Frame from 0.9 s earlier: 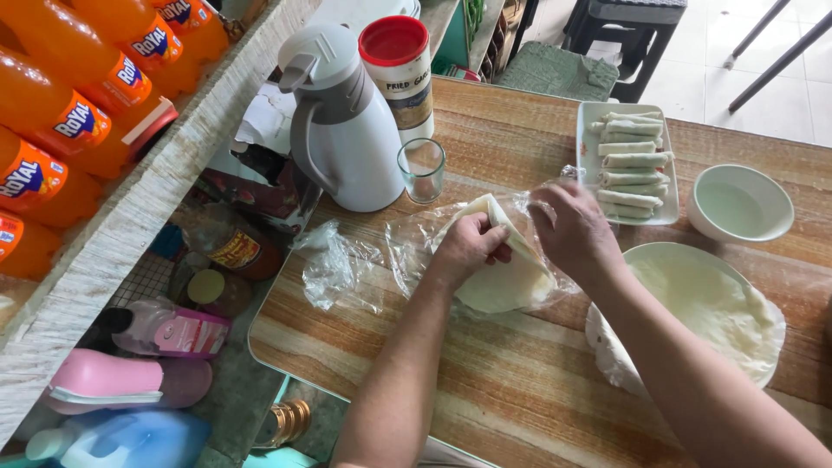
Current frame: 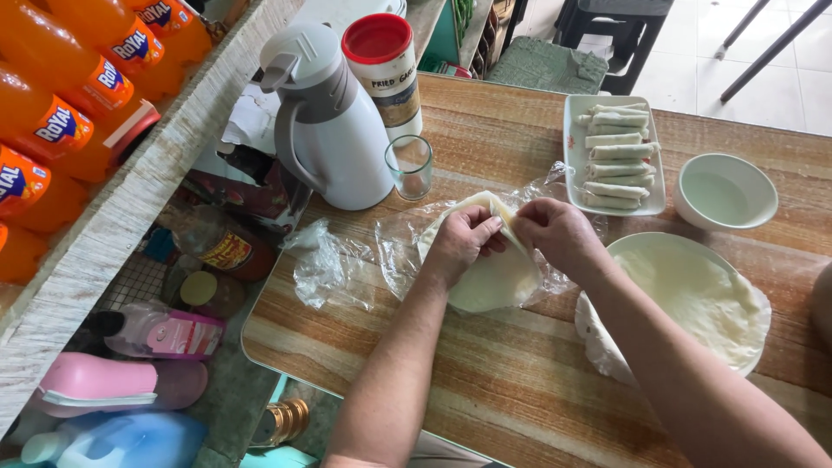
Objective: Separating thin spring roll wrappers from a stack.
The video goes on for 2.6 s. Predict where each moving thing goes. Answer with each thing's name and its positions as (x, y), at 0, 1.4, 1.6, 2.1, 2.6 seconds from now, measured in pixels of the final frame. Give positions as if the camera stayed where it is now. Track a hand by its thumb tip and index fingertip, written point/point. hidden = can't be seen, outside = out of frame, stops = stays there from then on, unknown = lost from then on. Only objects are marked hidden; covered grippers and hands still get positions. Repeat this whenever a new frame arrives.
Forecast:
left hand: (497, 219)/(502, 229) (491, 214)/(496, 222) (495, 217)/(498, 226) (509, 222)/(506, 241) (480, 233)/(476, 237)

